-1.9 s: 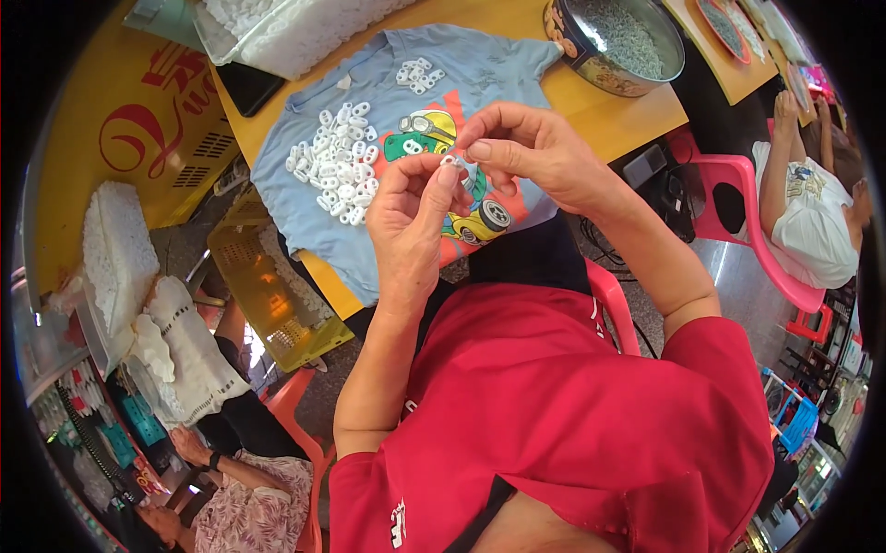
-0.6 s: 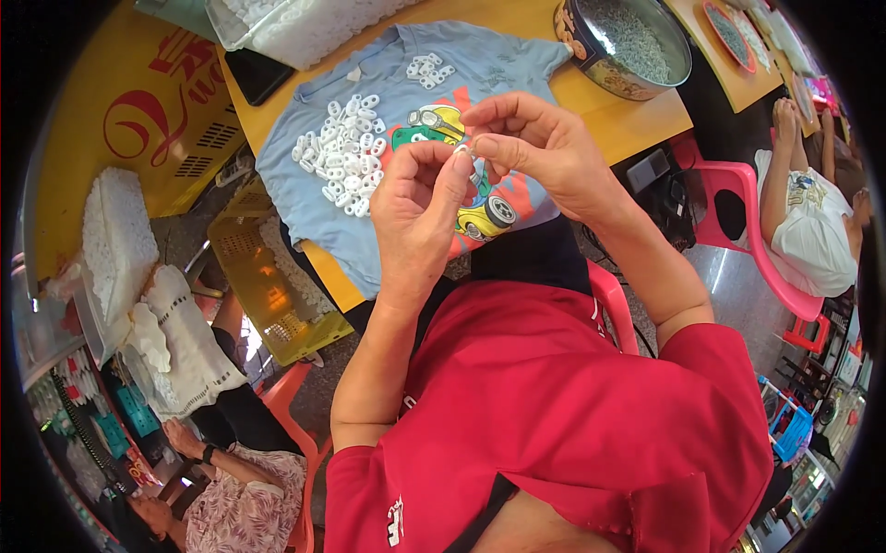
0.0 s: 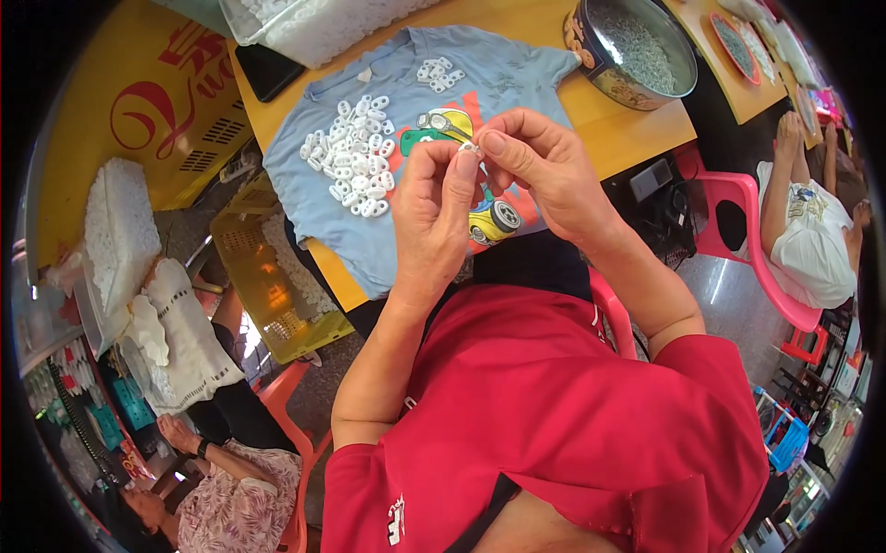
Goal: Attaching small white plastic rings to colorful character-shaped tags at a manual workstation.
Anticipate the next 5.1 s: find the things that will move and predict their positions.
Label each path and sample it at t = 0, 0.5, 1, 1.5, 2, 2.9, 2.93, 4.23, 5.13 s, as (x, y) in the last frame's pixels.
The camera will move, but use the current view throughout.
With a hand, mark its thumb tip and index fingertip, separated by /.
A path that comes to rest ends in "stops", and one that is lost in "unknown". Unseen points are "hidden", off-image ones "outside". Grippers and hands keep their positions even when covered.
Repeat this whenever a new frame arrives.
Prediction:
left hand: (471, 157)/(472, 161) (465, 157)/(466, 163) (468, 161)/(467, 166) (468, 163)/(463, 170) (462, 164)/(461, 170) (463, 165)/(462, 172) (463, 166)/(461, 172) (447, 149)/(455, 154) (447, 151)/(455, 165)
right hand: (494, 137)/(480, 142) (489, 138)/(478, 142) (491, 138)/(477, 141) (484, 146)/(475, 146) (476, 152)/(471, 151) (482, 142)/(468, 148) (481, 143)/(468, 149) (478, 147)/(484, 135) (469, 159)/(473, 152)

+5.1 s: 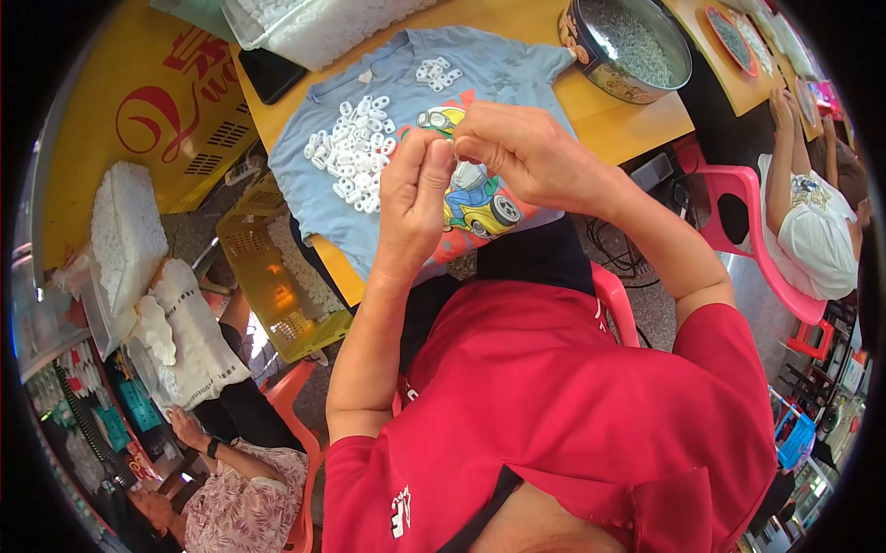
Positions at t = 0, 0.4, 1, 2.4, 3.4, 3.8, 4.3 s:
small flat white plastic piece: (451, 142) (450, 160) hidden (361, 187) (397, 171) stops
left hand: (445, 147)/(454, 160) (436, 156)/(450, 180) (450, 178)/(464, 196) (356, 190)/(380, 186) (391, 176)/(409, 175) (400, 176)/(416, 177) (398, 178)/(414, 179)
right hand: (467, 154)/(471, 147) (471, 166)/(480, 155) (464, 180)/(469, 176) (421, 146)/(411, 138) (432, 151)/(413, 134) (433, 153)/(415, 134) (429, 163)/(409, 143)

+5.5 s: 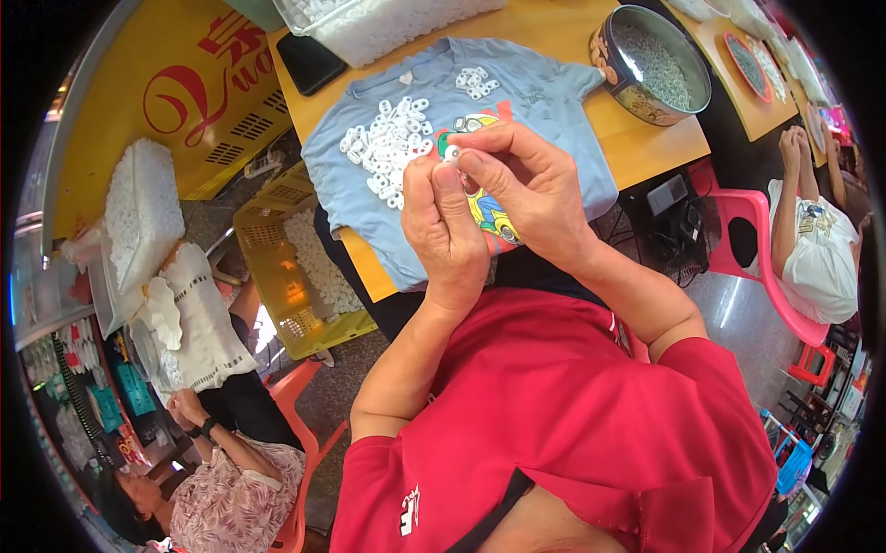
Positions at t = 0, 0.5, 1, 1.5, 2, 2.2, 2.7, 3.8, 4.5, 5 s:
small flat white plastic piece: (450, 159) (453, 157) (425, 202) (254, 294) hidden hidden hidden hidden hidden hidden
white oval plastic shell: (451, 153) (453, 155) (425, 202) (254, 294) hidden hidden hidden hidden hidden hidden
small flat white plastic piece: hidden hidden hidden hidden hidden hidden (461, 101) (471, 143) (463, 175) (489, 186)
left hand: (446, 169)/(459, 170) (450, 168)/(457, 162) (423, 223)/(453, 150) (318, 239)/(353, 183) (363, 215)/(401, 170) (388, 197)/(424, 158) (444, 154)/(446, 137) (472, 154)/(465, 142) (452, 185)/(454, 169) (484, 193)/(484, 186)
right hand: (468, 163)/(456, 147) (472, 157)/(454, 145) (448, 203)/(429, 199) (305, 246)/(289, 224) (485, 89)/(487, 80) (482, 95)/(485, 87) (472, 105)/(470, 100) (486, 138)/(480, 143) (478, 182)/(486, 170) (568, 141)/(567, 133)

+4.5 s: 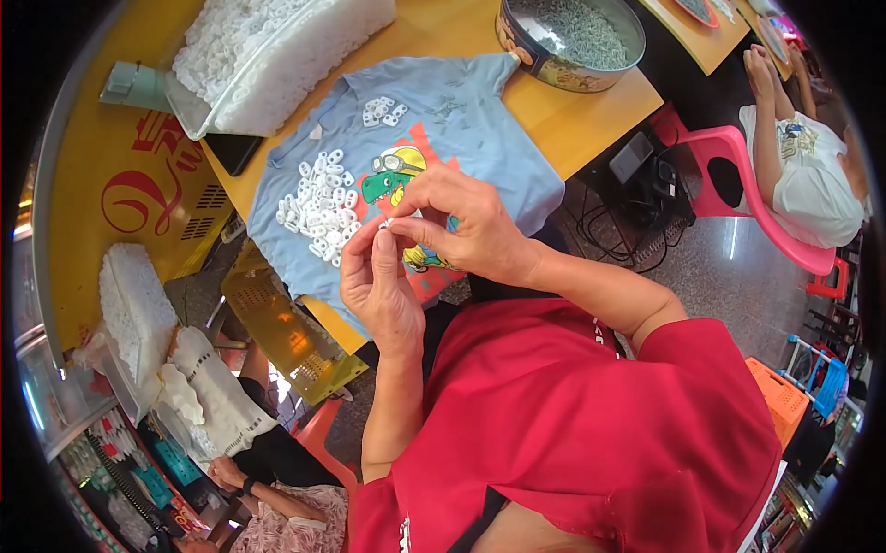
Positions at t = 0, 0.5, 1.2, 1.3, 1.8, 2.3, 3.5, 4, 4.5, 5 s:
small flat white plastic piece: (386, 224) (419, 223) (407, 212) (404, 214) (407, 223) (429, 199) (400, 186) (404, 185) stops
tiny metal spring: hidden hidden hidden hidden hidden hidden (416, 157) (410, 179) (412, 183) (411, 186)
left hand: (378, 237)/(377, 219) (415, 232)/(414, 224) (404, 223)/(402, 214) (402, 224)/(400, 215) (407, 231)/(403, 224) (428, 205)/(424, 194) (395, 193)/(396, 185) (401, 192)/(404, 184) (401, 194)/(404, 188) (405, 197)/(408, 191)
right hand: (403, 226)/(407, 212) (493, 146)/(491, 136) (497, 135)/(495, 123) (498, 131)/(496, 119) (495, 139)/(491, 129) (469, 163)/(469, 150) (433, 155)/(424, 147) (423, 180)/(398, 159) (419, 176)/(406, 164) (423, 179)/(395, 165)

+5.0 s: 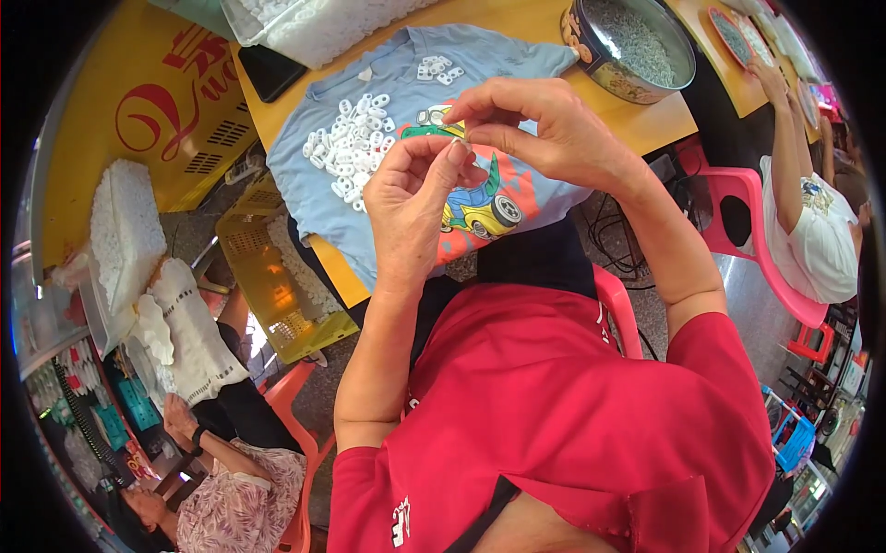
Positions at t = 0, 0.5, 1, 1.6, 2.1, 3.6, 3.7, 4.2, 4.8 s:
small flat white plastic piece: (460, 141) (456, 142) (452, 142) (458, 148) (444, 140) (475, 157) (470, 151) (472, 157) (483, 166)
left hand: (456, 147)/(458, 144) (453, 144)/(454, 144) (450, 145)/(447, 140) (455, 156)/(454, 155) (444, 146)/(448, 147) (475, 163)/(476, 180) (468, 159)/(476, 176) (466, 165)/(476, 176) (483, 174)/(478, 183)
right hand: (478, 133)/(455, 113) (472, 139)/(450, 117) (472, 139)/(471, 131) (474, 140)/(446, 80) (470, 127)/(451, 112) (492, 165)/(497, 174) (503, 150)/(508, 148) (501, 167)/(500, 149) (503, 168)/(515, 158)

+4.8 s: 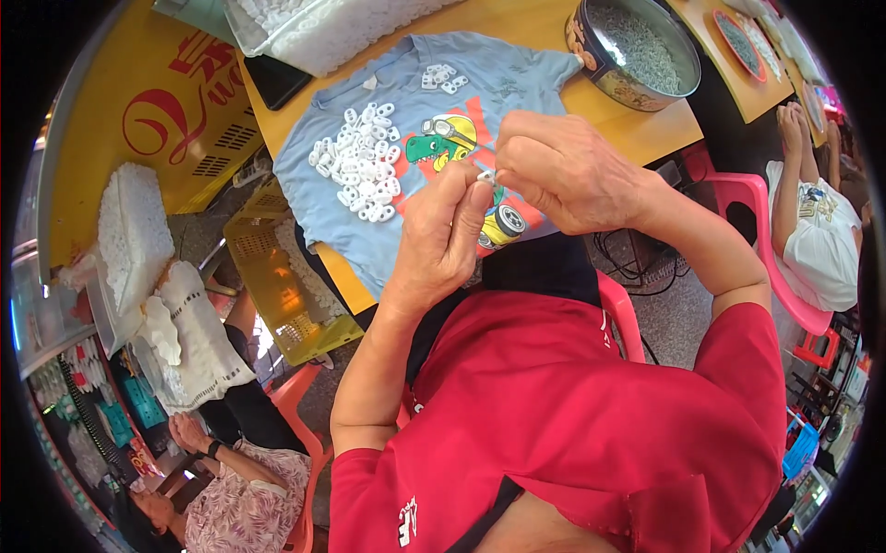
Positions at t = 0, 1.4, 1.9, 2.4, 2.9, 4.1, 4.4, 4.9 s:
small flat white plastic piece: (486, 177) (358, 197) (365, 182) (414, 170) (423, 168) (422, 159) stops
white oval plastic shell: hidden hidden (406, 117) (438, 135) (442, 135) (444, 145) (436, 149) (433, 148)
left hand: (487, 186)/(481, 194) (353, 206)/(360, 196) (362, 191)/(370, 179) (409, 180)/(416, 164) (417, 177)/(424, 161) (416, 169)/(423, 163) (411, 169)/(415, 168) (415, 169)/(417, 169)
right hand: (506, 180)/(518, 170) (391, 106)/(390, 99) (413, 118)/(409, 109) (454, 137)/(438, 131) (455, 133)/(445, 131) (455, 154)/(440, 133) stops

